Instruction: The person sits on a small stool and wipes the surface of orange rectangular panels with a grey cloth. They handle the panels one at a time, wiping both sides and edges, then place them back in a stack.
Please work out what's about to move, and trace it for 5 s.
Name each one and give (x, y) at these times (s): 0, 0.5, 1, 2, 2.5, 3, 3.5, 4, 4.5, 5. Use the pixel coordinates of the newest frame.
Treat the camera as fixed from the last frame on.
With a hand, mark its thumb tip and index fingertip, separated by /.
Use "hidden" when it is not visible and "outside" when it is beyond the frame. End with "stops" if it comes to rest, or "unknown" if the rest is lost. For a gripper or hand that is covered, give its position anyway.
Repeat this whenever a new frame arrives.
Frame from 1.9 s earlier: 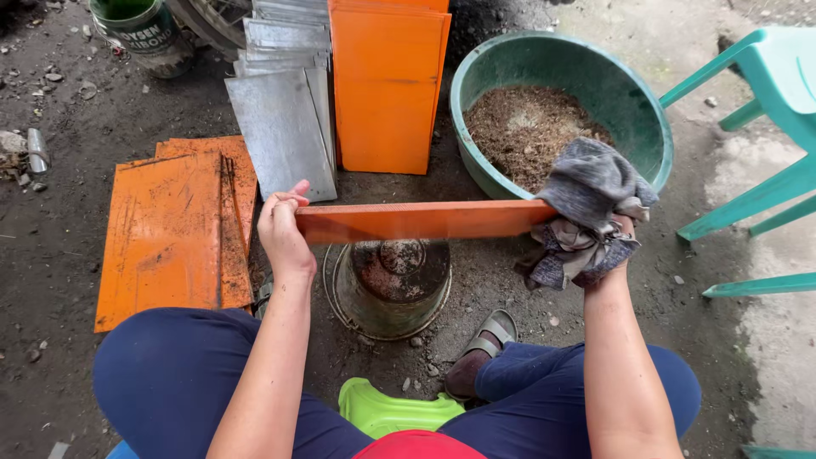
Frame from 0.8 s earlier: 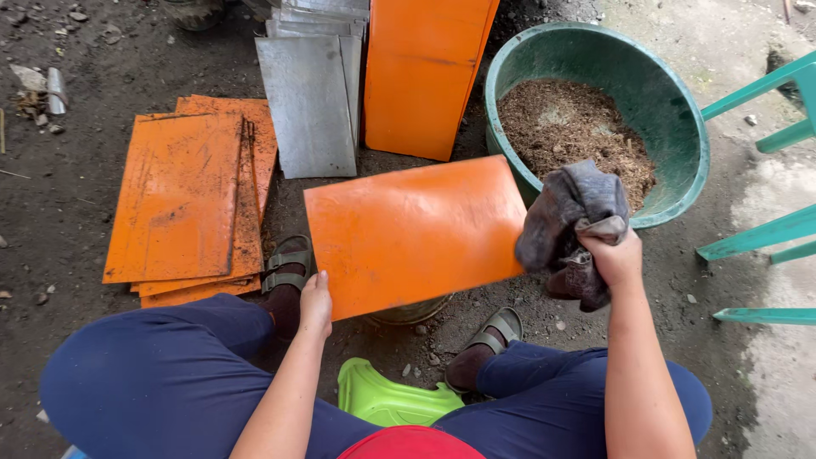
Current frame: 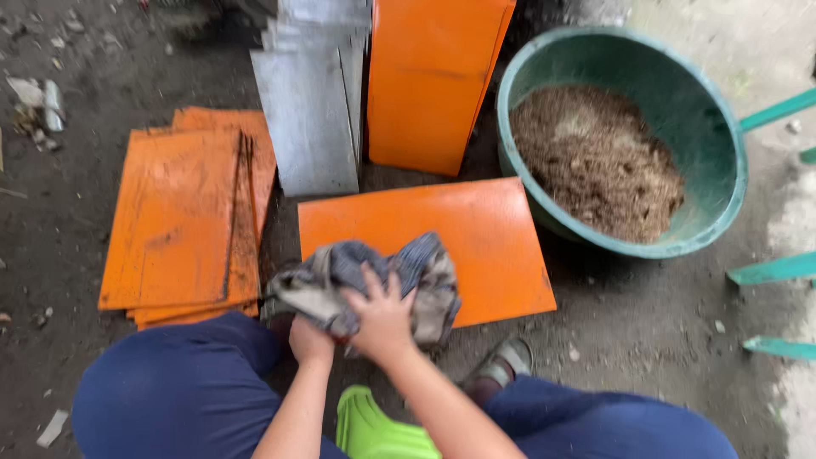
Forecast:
grey cloth: (367, 287) (622, 233) (491, 247) (527, 288) (503, 263) (527, 51) (447, 229) (461, 257) (484, 294) (475, 287)
grey metal sheet: (306, 122) (306, 122) (306, 122) (318, 107) (315, 87) (390, 27) (415, 4) (286, 35) (326, 117) (317, 111)
left hand: (316, 295)/(305, 288) (319, 279)/(307, 269) (294, 165)/(267, 150) (263, 87)/(265, 84) (276, 66)/(274, 61) outside outside outside (277, 67)/(277, 61) (296, 105)/(267, 82)
right hand: (348, 324)/(349, 285) (600, 206)/(624, 200) (440, 286)/(450, 244) (512, 329)/(503, 320) (466, 316)/(465, 284) (522, 84)/(558, 52) (432, 266)/(413, 251) (443, 305)/(436, 287) (466, 333)/(470, 319) (455, 338)/(445, 325)

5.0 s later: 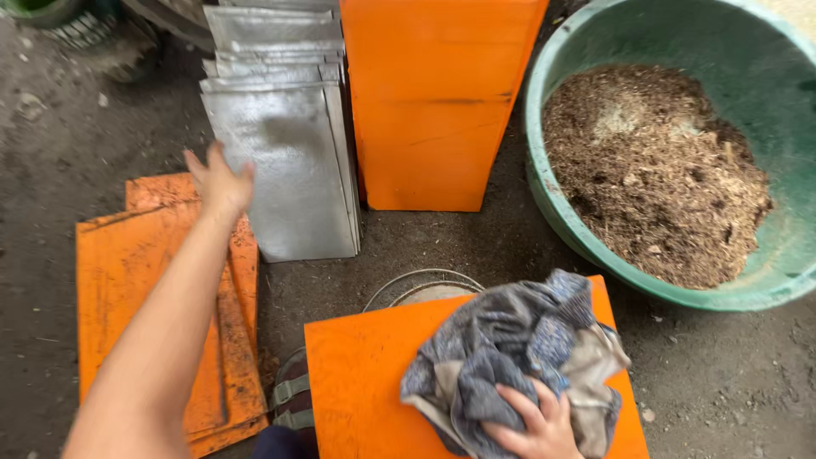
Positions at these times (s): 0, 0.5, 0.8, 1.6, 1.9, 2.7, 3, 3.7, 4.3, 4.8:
orange rectangular panel: (469, 389) (469, 389) (448, 385) (459, 377) (460, 362) (455, 368) (463, 369) (486, 413) (463, 358) (457, 380)
grey cloth: (516, 363) (509, 312) (570, 317) (568, 292) (474, 276) (591, 342) (392, 351) (702, 326) (585, 355) (602, 373)
left hand: (256, 161)/(213, 137) (295, 298)/(261, 288) (294, 354)/(313, 342) (316, 367)/(323, 374) (317, 366)/(322, 368) (324, 353)/(329, 358) (336, 362)/(337, 360) (337, 283)/(312, 275) (417, 384)/(411, 381) (360, 383)/(351, 360)
right hand: (501, 435)/(487, 424) (484, 356)/(481, 328) (563, 323)/(587, 294) (524, 288)/(548, 263) (435, 294)/(437, 273) (550, 362)/(565, 337) (378, 395)/(362, 374) (708, 306)/(725, 286) (572, 350)/(589, 304) (591, 377)/(594, 328)

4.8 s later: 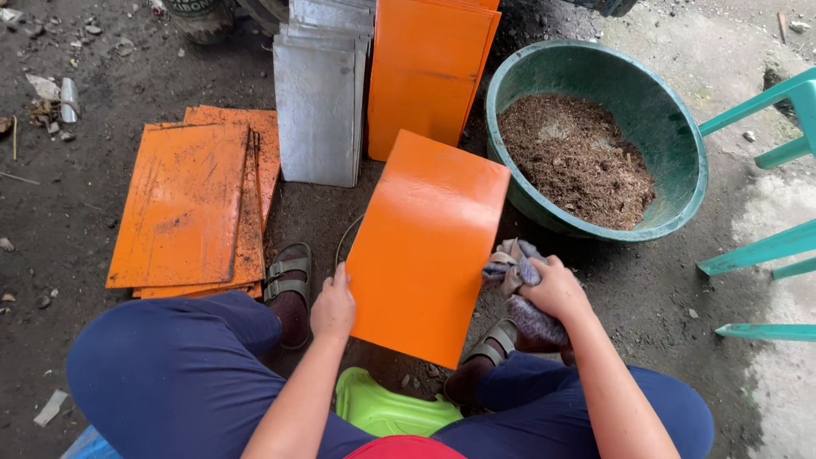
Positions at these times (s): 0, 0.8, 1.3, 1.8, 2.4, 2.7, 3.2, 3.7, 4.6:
orange rectangular panel: (423, 245) (426, 290) (428, 290) (394, 273) (402, 270) (403, 275) (402, 289) (413, 280) (410, 279)
grey cloth: (529, 291) (399, 269) (578, 259) (396, 280) (594, 266) (374, 254) (525, 222) (557, 234) (539, 284)
left hand: (346, 279)/(341, 263) (328, 284)/(309, 280) (335, 266)/(320, 278) (293, 228)/(286, 247) (296, 236)/(294, 249) (297, 244)/(295, 259) (299, 250)/(295, 266) (298, 227)/(306, 240) (310, 227)/(315, 243)
right hand: (520, 291)/(527, 260) (367, 298)/(368, 278) (572, 249)/(576, 236) (382, 300)/(384, 277) (575, 258)/(589, 248) (355, 277)/(346, 260) (518, 221)/(522, 206) (564, 220)/(574, 210) (530, 262)/(540, 256)

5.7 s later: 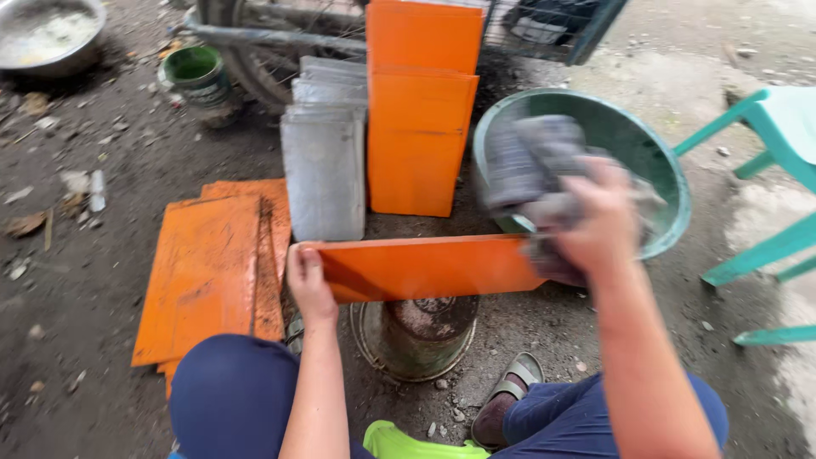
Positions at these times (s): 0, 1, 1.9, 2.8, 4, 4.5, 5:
orange rectangular panel: (421, 268) (426, 263) (411, 265) (441, 240) (398, 225) (397, 263) (413, 281)
grey cloth: (561, 189) (612, 221) (533, 220) (511, 139) (495, 287) (560, 248) (498, 245)
left hand: (308, 246)/(317, 256) (282, 232)/(292, 247) (246, 263)/(261, 252) (363, 141)/(350, 124) (268, 143)/(275, 147) (287, 257)/(302, 236) (379, 259)/(363, 225)
right hand: (549, 216)/(558, 182) (656, 213)/(665, 202) (550, 227)/(571, 207) (452, 149)/(473, 122) (468, 276)/(494, 255) (513, 269)/(514, 246) (455, 263)/(449, 250)

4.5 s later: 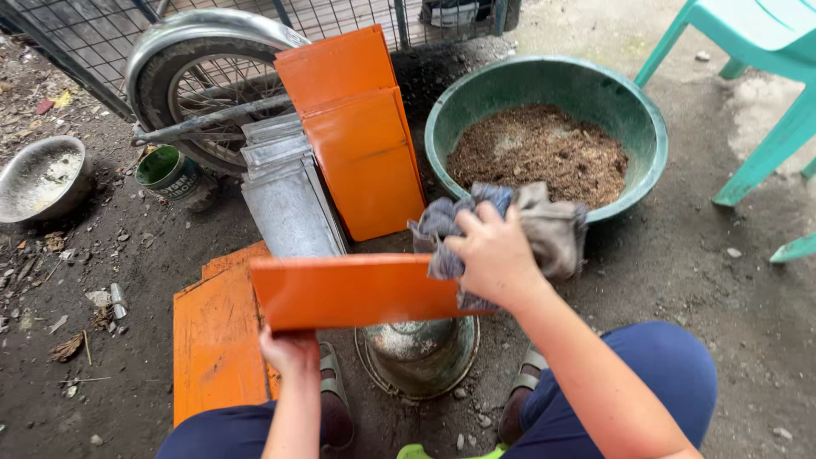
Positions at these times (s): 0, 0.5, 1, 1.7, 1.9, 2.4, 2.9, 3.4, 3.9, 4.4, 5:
orange rectangular panel: (376, 289) (369, 312) (370, 301) (388, 279) (389, 271) (395, 315) (409, 312) (410, 317) (413, 306) (404, 306) (434, 280)
grey cloth: (500, 236) (442, 251) (506, 203) (544, 269) (551, 230) (496, 245) (413, 292) (471, 234) (427, 343) (537, 309) (522, 240)
left hand: (267, 318)/(276, 293) (330, 301)/(306, 274) (343, 282)/(324, 290) (346, 243)/(327, 252) (349, 228)/(329, 239) (347, 264)/(345, 270) (327, 367)/(325, 365) (320, 354)/(324, 352) (307, 349)/(315, 343) (310, 316)/(317, 320) (318, 328)/(317, 313)
right hand: (461, 270)/(455, 248) (406, 281)/(396, 270) (537, 206)/(545, 201) (548, 238)/(554, 235) (572, 215)/(574, 213) (531, 204)/(532, 205) (387, 322)/(397, 293) (444, 240)/(450, 221) (423, 368)/(413, 354) (500, 270)/(500, 284) (508, 247)/(513, 230)

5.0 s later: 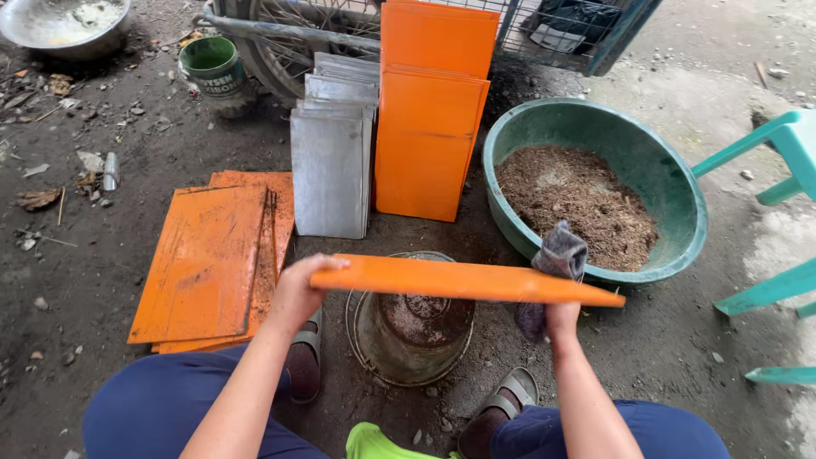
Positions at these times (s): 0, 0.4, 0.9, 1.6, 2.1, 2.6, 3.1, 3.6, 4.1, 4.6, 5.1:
orange rectangular panel: (462, 279) (428, 316) (428, 321) (428, 315) (424, 321) (430, 329) (434, 165) (452, 132) (421, 167) (423, 152) (423, 152)
grey cloth: (555, 274) (547, 275) (542, 300) (551, 303) (363, 300) (570, 297) (545, 278) (453, 299) (448, 321) (461, 314) (461, 292)
left hand: (331, 281)/(338, 267) (313, 341)/(334, 321) (334, 306)/(337, 313) (335, 323)/(348, 328) (324, 317)/(323, 328) (323, 299)/(325, 307) (391, 139)/(358, 123) (453, 112)/(439, 82) (416, 146)/(405, 131) (381, 148)/(399, 111) (189, 317)/(157, 317)
right hand: (539, 276)/(548, 262) (533, 294)/(540, 282) (543, 301)/(549, 290) (537, 293)/(544, 290) (337, 332)/(332, 311) (560, 280)/(566, 280) (529, 263)/(525, 263) (429, 319)/(428, 294) (415, 350)/(416, 320) (432, 336)/(430, 308) (443, 314)/(444, 288)

